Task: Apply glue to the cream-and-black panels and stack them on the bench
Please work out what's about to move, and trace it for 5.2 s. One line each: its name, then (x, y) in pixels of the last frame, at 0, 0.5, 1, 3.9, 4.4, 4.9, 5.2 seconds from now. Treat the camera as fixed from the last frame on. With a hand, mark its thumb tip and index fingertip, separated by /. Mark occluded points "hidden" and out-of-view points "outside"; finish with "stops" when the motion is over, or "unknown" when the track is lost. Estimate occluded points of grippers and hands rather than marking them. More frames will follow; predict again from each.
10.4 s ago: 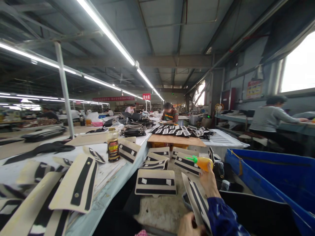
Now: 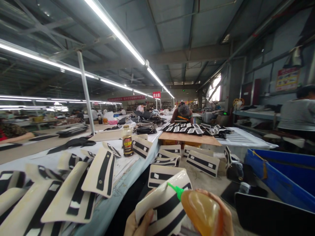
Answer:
orange glue bottle with green nozzle: (202, 211) (231, 191) (217, 199) (230, 156) (238, 148) (230, 166) (215, 185)
cream panel with black stripes: hidden hidden (186, 190) (196, 168) stops
bunch of cream-and-black panels: hidden hidden hidden hidden hidden (192, 165) (184, 189)
right hand: (201, 216)/(210, 196) (239, 191)/(219, 181) (225, 194)/(213, 189) (233, 152)/(232, 154) (243, 144)/(239, 143) (234, 159)/(220, 159) (219, 174)/(200, 175)

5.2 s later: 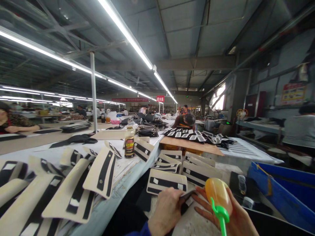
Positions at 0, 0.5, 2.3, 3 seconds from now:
orange glue bottle with green nozzle: (218, 195) (194, 208) (191, 207) (213, 193)
bunch of cream-and-black panels: (186, 197) (152, 231) (170, 215) (166, 194)
left hand: (183, 195)/(188, 199) (132, 223)/(130, 214) (161, 206)/(161, 201) (159, 191)/(157, 188)
right hand: (223, 184)/(203, 183) (200, 204)/(185, 201) (185, 213)/(195, 189) (211, 197)/(217, 181)

